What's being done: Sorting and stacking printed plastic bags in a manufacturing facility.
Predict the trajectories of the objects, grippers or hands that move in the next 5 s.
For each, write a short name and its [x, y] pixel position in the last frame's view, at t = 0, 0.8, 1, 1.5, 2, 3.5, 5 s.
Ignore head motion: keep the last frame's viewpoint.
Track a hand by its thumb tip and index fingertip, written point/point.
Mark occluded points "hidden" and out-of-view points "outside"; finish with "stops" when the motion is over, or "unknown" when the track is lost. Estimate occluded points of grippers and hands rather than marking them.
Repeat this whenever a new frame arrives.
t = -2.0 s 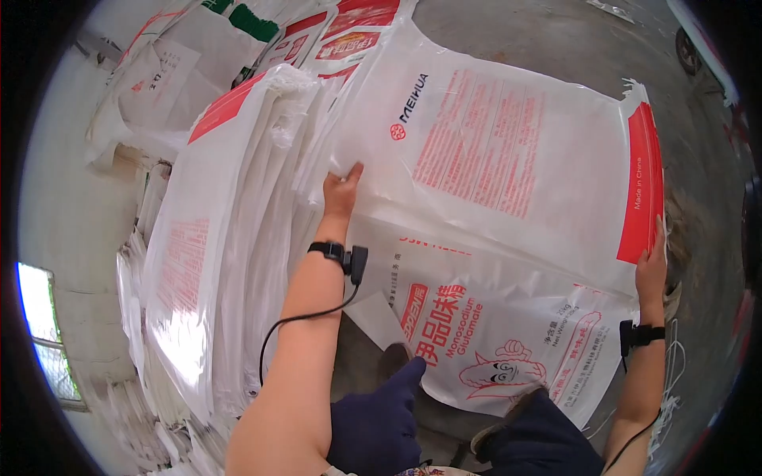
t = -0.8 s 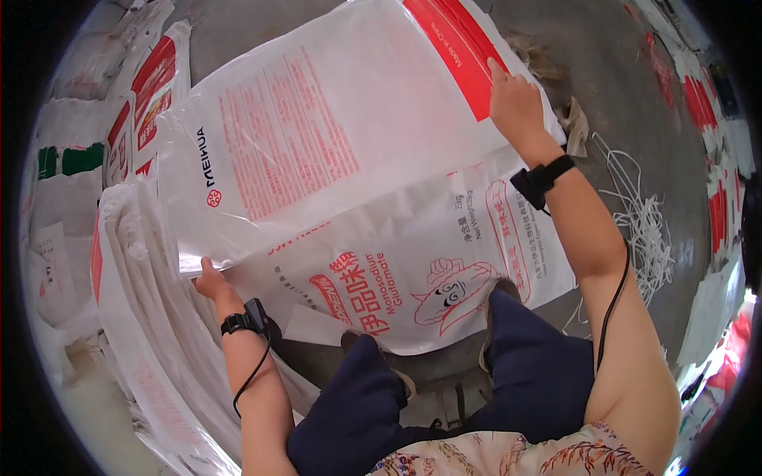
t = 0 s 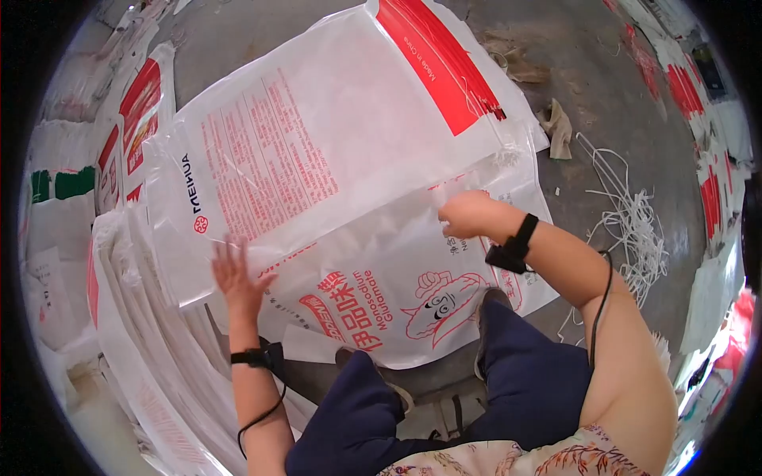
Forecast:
left hand: [269, 275]/[236, 240] [292, 322]/[277, 291] [295, 389]/[275, 364] [343, 432]/[335, 419] [315, 449]/[300, 439] [243, 473]/outside [231, 471]/[219, 465]
right hand: [455, 224]/[452, 222] [464, 167]/[458, 154] [437, 271]/[427, 247] outside [362, 379]/[355, 374] [375, 374]/[349, 352] [372, 369]/[359, 354]

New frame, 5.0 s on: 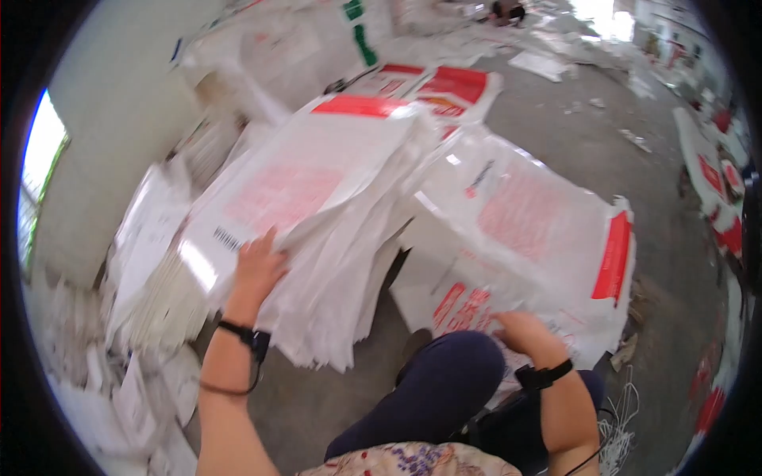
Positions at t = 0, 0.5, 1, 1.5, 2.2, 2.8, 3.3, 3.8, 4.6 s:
left hand: [284, 272]/[285, 258] [264, 244]/[281, 226] [288, 252]/[281, 213] [289, 249]/[278, 220] stops
right hand: [499, 332]/[499, 322] [493, 335]/[492, 324] [483, 333]/[488, 325] [478, 341]/[481, 333] [484, 341]/[484, 337] [478, 345]/[480, 335] [488, 339]/[486, 333] [489, 340]/[485, 331] [511, 328]/[502, 312]

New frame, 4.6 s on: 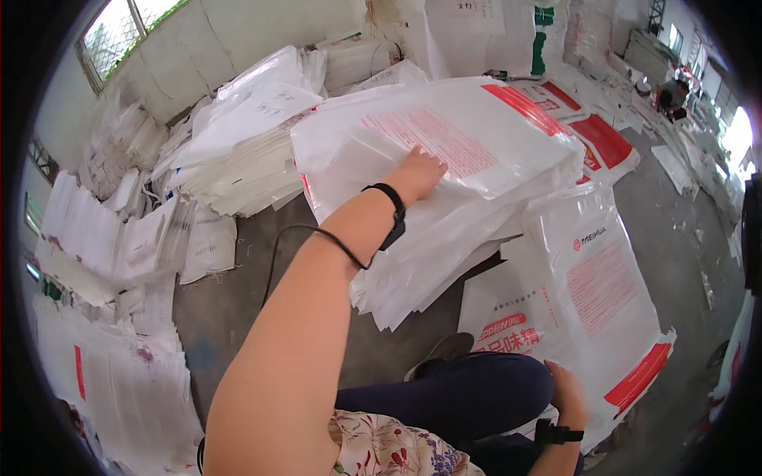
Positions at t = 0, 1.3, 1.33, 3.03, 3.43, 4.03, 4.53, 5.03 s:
bunch of white MEIHUA bags with red band: [446, 140] [466, 206] [466, 204] [475, 176] [450, 186] [442, 155] [426, 153] [426, 148]
left hand: [429, 187]/[444, 166] [325, 261]/[345, 251] [327, 261]/[346, 252] [418, 213]/[424, 211] [382, 235]/[387, 220] [359, 169]/[360, 155] [346, 196]/[357, 181] [363, 199]/[358, 183]
right hand: [547, 380]/[549, 363] [573, 250]/[569, 246] [573, 248]/[569, 244] [507, 276]/[501, 261] [561, 265]/[551, 259] [495, 230]/[502, 225] [517, 231]/[538, 232] [499, 233]/[508, 239]

